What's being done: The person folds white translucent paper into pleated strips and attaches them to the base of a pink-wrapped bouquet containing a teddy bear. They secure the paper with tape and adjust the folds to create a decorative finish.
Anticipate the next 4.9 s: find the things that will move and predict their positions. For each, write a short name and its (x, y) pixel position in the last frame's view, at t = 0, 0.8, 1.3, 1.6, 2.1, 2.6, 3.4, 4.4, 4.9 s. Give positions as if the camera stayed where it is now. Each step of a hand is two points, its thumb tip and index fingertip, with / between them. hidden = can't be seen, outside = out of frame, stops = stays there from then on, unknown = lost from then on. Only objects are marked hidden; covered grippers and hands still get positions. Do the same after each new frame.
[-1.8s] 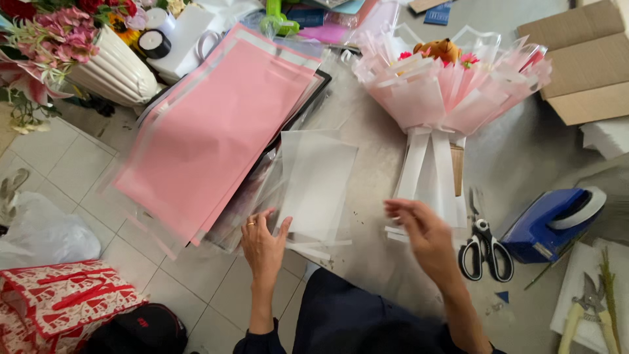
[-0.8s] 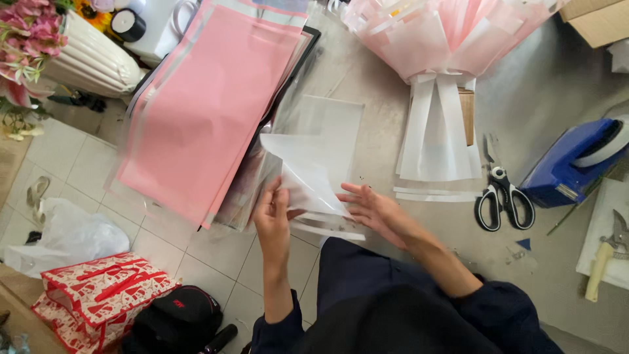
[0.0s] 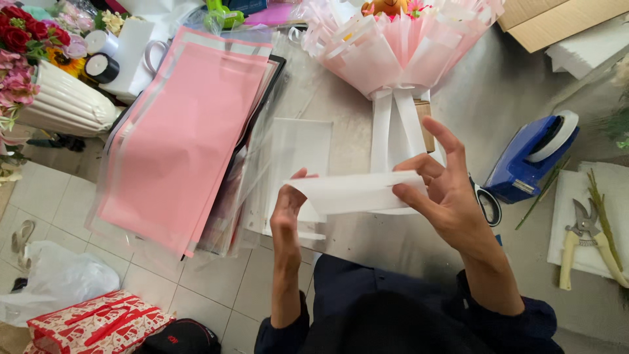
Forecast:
white translucent paper sheet: (356, 193) (417, 222) (415, 217) (413, 223) (420, 203) (424, 208) (428, 222) (436, 236) (422, 210)
left hand: (287, 214)/(311, 178) (386, 213)/(375, 219) (415, 224)/(404, 215) (420, 224)/(408, 224) (417, 207)/(404, 209) (424, 213)/(415, 211) (435, 232)/(419, 227) (440, 246)/(425, 239) (420, 215)/(394, 190)
right hand: (398, 187)/(426, 121) (445, 213)/(464, 223) (410, 239)/(424, 223) (429, 234)/(430, 226) (429, 221)/(428, 219) (432, 223)/(430, 219) (435, 235)/(433, 235) (433, 250)/(439, 247) (434, 218)/(448, 187)

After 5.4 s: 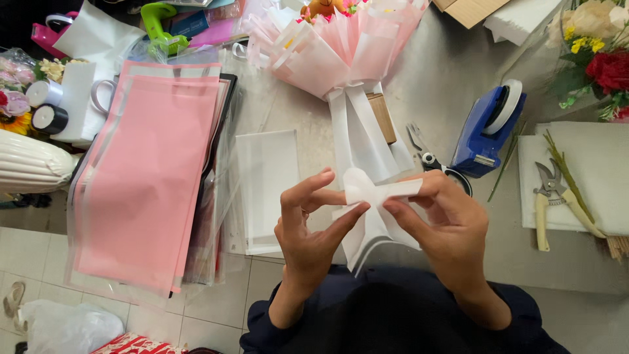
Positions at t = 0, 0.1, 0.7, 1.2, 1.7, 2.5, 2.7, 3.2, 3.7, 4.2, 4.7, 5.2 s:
white translucent paper sheet: (374, 211) (371, 204) (372, 240) (362, 228) (361, 221) (379, 221) (384, 212) (377, 209) (323, 170) (332, 162) stops
left hand: (365, 205)/(326, 180) (370, 210)/(332, 175) (372, 239)/(363, 227) (361, 225)/(351, 222) (367, 221)/(356, 214) (382, 191)/(372, 157) (389, 188)/(364, 155) (376, 171)/(375, 169) (267, 125)/(273, 119) (267, 138)/(270, 134) (269, 128)/(270, 129) (270, 129)/(271, 129)
right hand: (388, 205)/(395, 198) (383, 209)/(393, 202) (377, 236)/(378, 231) (372, 241)/(373, 225) (381, 212)/(377, 206) (392, 198)/(392, 190) (387, 179)/(395, 178) (365, 158)/(369, 161) (446, 213)/(448, 187) (438, 180)/(431, 190) (404, 209)/(405, 212) (416, 198)/(405, 205)

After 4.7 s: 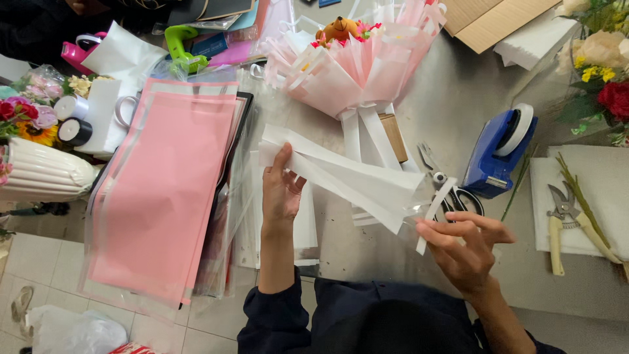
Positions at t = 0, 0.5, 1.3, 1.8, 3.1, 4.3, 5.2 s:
white translucent paper sheet: (349, 180) (349, 179) (347, 189) (393, 217) (405, 223) (415, 225) (401, 211)
left hand: (290, 146)/(290, 147) (290, 147)/(291, 146) (285, 144)/(290, 144) (389, 192)/(388, 185) (408, 198)/(392, 194) (418, 183)/(409, 183) (417, 192)/(400, 182)
right hand: (420, 227)/(423, 231) (433, 217)/(422, 224) (435, 211)/(436, 222) (443, 209)/(438, 177) (411, 203)/(412, 180) (419, 177)/(428, 179) (410, 166)/(423, 171)

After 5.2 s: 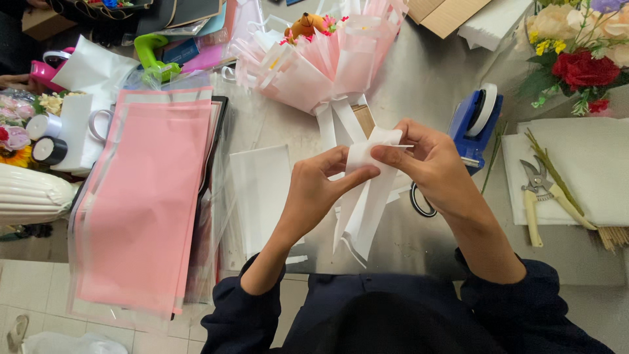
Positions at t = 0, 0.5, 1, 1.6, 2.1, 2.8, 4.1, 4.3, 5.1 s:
white translucent paper sheet: (367, 195) (362, 198) (364, 195) (304, 198) (324, 193) (373, 181) (376, 191) (375, 187) (383, 181)
piece of clear tape: hidden hidden hidden hidden (470, 170) (486, 179) (383, 184) hidden hidden
left hand: (380, 174)/(365, 167) (375, 160)/(364, 162) (372, 163)/(360, 161) (287, 165)/(285, 161) (315, 157)/(311, 153) (368, 147)/(363, 148) (381, 191)/(371, 191) (375, 180)/(362, 189) (375, 142)/(367, 145)
right hand: (370, 149)/(384, 154) (374, 166)/(376, 153) (387, 167)/(396, 152) (466, 156)/(472, 157) (469, 168)/(470, 177) (488, 171)/(491, 166) (386, 193)/(411, 174) (379, 177)/(402, 156) (373, 134)/(380, 143)

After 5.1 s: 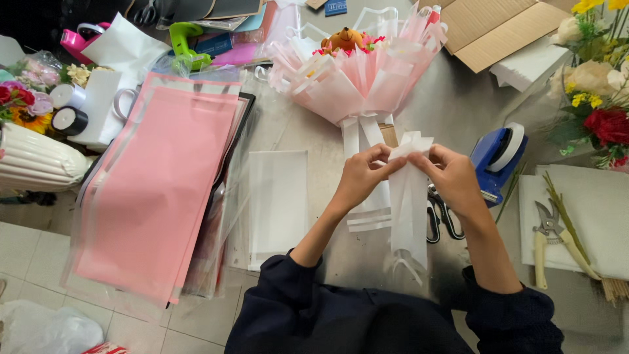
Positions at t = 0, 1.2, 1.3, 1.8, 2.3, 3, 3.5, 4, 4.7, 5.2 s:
white translucent paper sheet: (409, 202) (394, 175) (396, 176) (398, 170) (400, 165) (410, 168) (406, 168) (398, 169) stops
left hand: (407, 162)/(396, 163) (382, 138)/(376, 135) (382, 140)/(377, 129) (379, 134)/(379, 119) (379, 126)/(373, 127) (385, 141)/(383, 126) (384, 140)/(381, 125) (381, 140)/(382, 123) (378, 144)/(381, 122) (372, 140)/(377, 116)
right hand: (407, 154)/(410, 164) (379, 126)/(386, 122) (380, 125)/(388, 118) (377, 118)/(395, 114) (422, 182)/(442, 169) (416, 223)/(416, 234) (414, 221)/(420, 229) (427, 220)/(445, 222) (463, 180)/(463, 187) (383, 116)/(391, 110)

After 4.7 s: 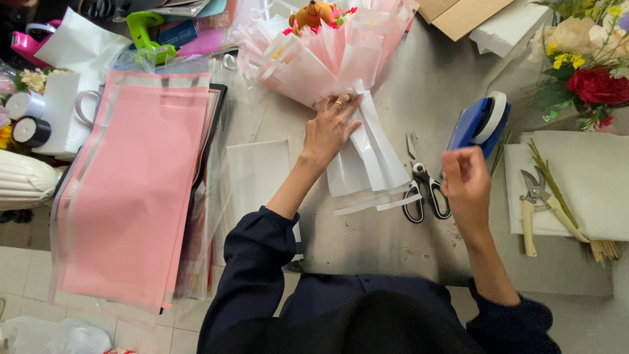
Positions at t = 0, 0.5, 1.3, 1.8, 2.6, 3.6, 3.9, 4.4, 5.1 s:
white translucent paper sheet: (378, 148) (378, 147) (364, 149) (364, 147) (359, 145) (358, 148) (359, 149) (350, 150) (346, 151)
left hand: (358, 124)/(359, 101) (353, 121)/(355, 95) (350, 105)/(343, 101) (351, 106)/(347, 98) (346, 112)/(345, 99) (340, 116)/(346, 98) (339, 115)/(344, 95) (335, 113)/(339, 100) (338, 112)/(335, 98)
right hand: (446, 155)/(447, 161) (361, 95)/(369, 87) (368, 100)/(379, 99) (359, 212)/(370, 198) (369, 203)/(376, 204) (374, 105)/(380, 103) (353, 94)/(363, 89) (351, 95)/(357, 98) (345, 91)/(355, 89)

